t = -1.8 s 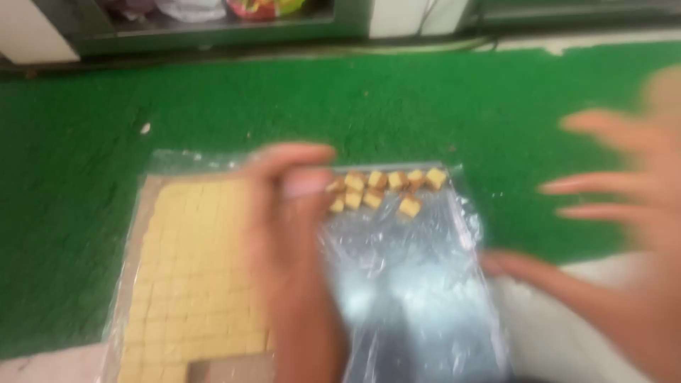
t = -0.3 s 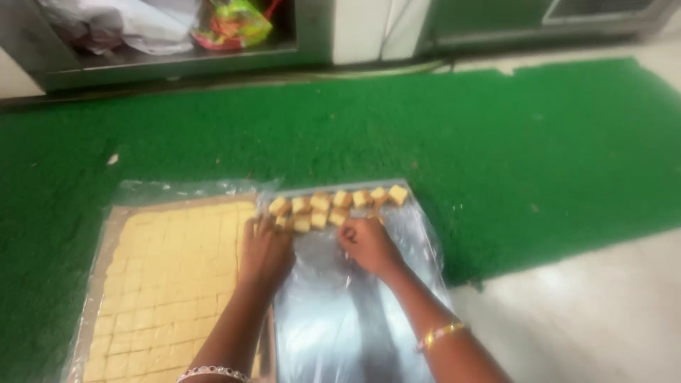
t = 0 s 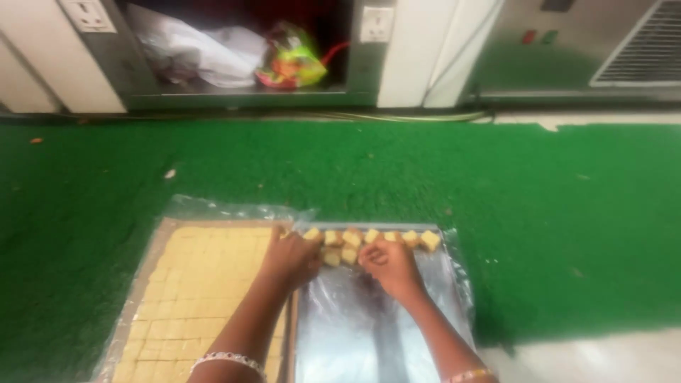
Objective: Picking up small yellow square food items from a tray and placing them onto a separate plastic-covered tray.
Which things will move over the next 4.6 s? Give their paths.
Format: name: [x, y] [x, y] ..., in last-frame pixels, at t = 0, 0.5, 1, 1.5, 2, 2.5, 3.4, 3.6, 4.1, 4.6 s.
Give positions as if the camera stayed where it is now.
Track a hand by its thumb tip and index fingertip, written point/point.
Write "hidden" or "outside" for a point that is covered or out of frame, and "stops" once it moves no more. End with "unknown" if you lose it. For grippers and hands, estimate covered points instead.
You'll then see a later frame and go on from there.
small yellow sweet cube: hidden hidden hidden [398, 261] [388, 252] stops
left hand: [313, 255]/[315, 250] [317, 247]/[315, 240] [342, 266]/[349, 245] [353, 265]/[359, 239] [359, 259]/[364, 240] [362, 262]/[363, 243] [349, 271]/[355, 235] [328, 270]/[332, 234] [215, 379]/[200, 367] outside
right hand: [362, 259]/[362, 256] [364, 264]/[378, 241] [365, 260]/[374, 251] [392, 270]/[397, 247] [380, 259]/[389, 243] [380, 260]/[388, 244] [374, 265]/[394, 242] [374, 257]/[390, 244] [224, 359]/[237, 358] outside

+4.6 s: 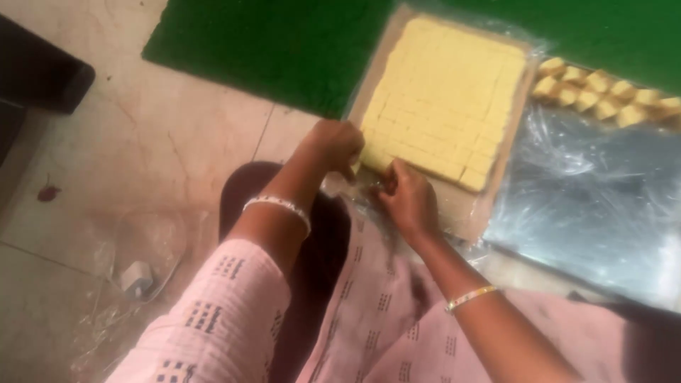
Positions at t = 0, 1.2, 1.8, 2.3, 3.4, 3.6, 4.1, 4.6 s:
small yellow sweet cube: hidden hidden [398, 174] [573, 109] [671, 140] [662, 137] [677, 125] [667, 136]
left hand: [347, 184]/[346, 160] [332, 154]/[332, 150] [350, 133]/[348, 128] [440, 97]/[444, 100] [637, 98]/[670, 74] [627, 114]/[663, 78] [634, 111]/[663, 104] [629, 111]/[656, 99]
right hand: [377, 193]/[385, 181] [358, 171]/[351, 167] [409, 176]/[395, 162] [558, 114]/[583, 93] [666, 143]/outside [656, 144]/[677, 115] [665, 133]/[678, 123] [653, 138]/outside

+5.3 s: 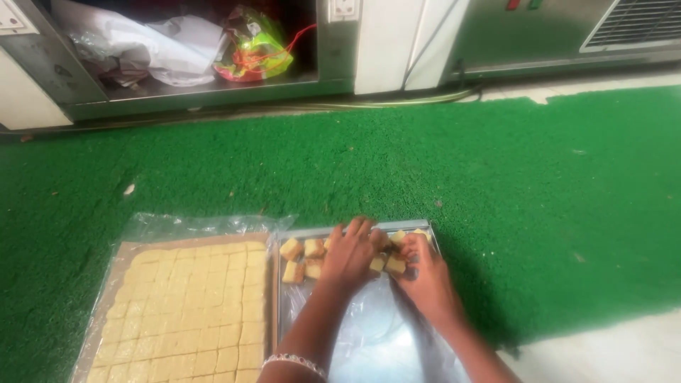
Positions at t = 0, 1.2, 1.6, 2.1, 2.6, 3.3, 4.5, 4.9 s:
left hand: [373, 275]/[380, 238] [365, 256]/[386, 244] [311, 262]/[335, 249] [204, 333]/[215, 321] outside outside outside outside
right hand: [390, 272]/[404, 245] [393, 277]/[404, 250] [411, 273]/[411, 258] [284, 345]/[295, 349] outside outside outside outside

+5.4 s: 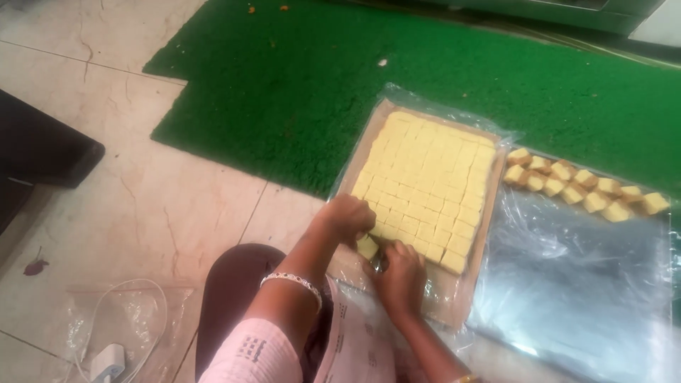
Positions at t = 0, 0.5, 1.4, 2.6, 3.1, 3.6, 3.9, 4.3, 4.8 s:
small yellow sweet cube: [367, 247] [369, 245] [370, 248] [365, 252] [366, 253] [369, 257] [374, 261] [447, 234] [640, 210]
left hand: [354, 248]/[354, 234] [353, 253]/[351, 236] [354, 251]/[353, 235] [353, 250]/[354, 234] [355, 252]/[354, 234] [355, 251]/[353, 233] [349, 248]/[351, 233] [369, 255]/[363, 231] [548, 221]/[537, 213]
right hand: [364, 262]/[378, 251] [360, 258]/[376, 248] [361, 262]/[380, 247] [354, 262]/[382, 248] [353, 259]/[383, 246] [358, 262]/[379, 254] [363, 263]/[380, 248] [429, 238]/[439, 224] [618, 216]/[618, 213]

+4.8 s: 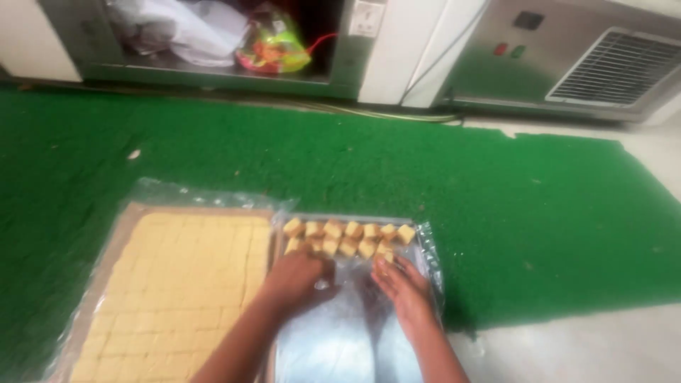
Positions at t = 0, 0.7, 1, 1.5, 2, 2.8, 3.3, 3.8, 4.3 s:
small yellow sweet cube: [387, 259] [415, 239] [413, 242] [412, 245] [416, 239] stops
left hand: [333, 290]/[324, 285] [388, 255]/[395, 240] [388, 259]/[395, 240] [390, 256]/[395, 243] [390, 254]/[396, 238] [387, 259]/[392, 231] [362, 270]/[369, 228] [313, 271]/[314, 223] [275, 305]/[274, 273]
right hand: [384, 262]/[389, 254] [402, 248]/[415, 236] [404, 259]/[413, 238] [404, 262]/[412, 244] [408, 254]/[422, 240] [403, 254]/[420, 239] [402, 262]/[419, 249] [400, 263]/[407, 263] [316, 292]/[322, 293]

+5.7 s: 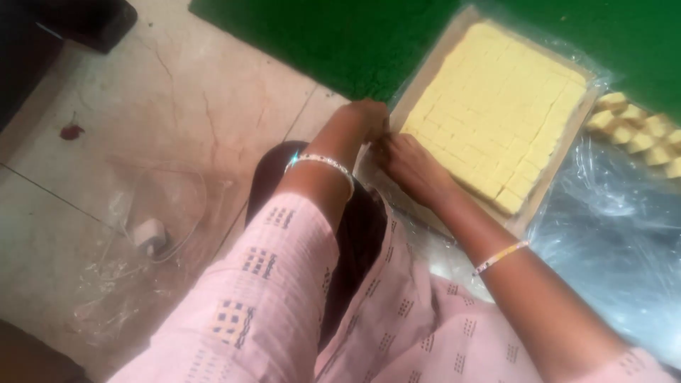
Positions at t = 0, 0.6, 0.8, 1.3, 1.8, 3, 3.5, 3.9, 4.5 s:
left hand: [378, 135]/[379, 135] [376, 139]/[376, 131] [379, 148]/[376, 134] [379, 146]/[380, 136] [386, 153]/[380, 147] [399, 169]/[383, 163] [400, 170]/[383, 163] [404, 170]/[386, 164] [407, 164]/[389, 164]
right hand: [393, 164]/[381, 153] [403, 163]/[402, 157] [401, 167]/[397, 157] [389, 169]/[380, 153] [417, 150]/[408, 134] [400, 184]/[422, 170] [398, 183]/[424, 170] [397, 178]/[424, 167] [399, 179]/[424, 174]

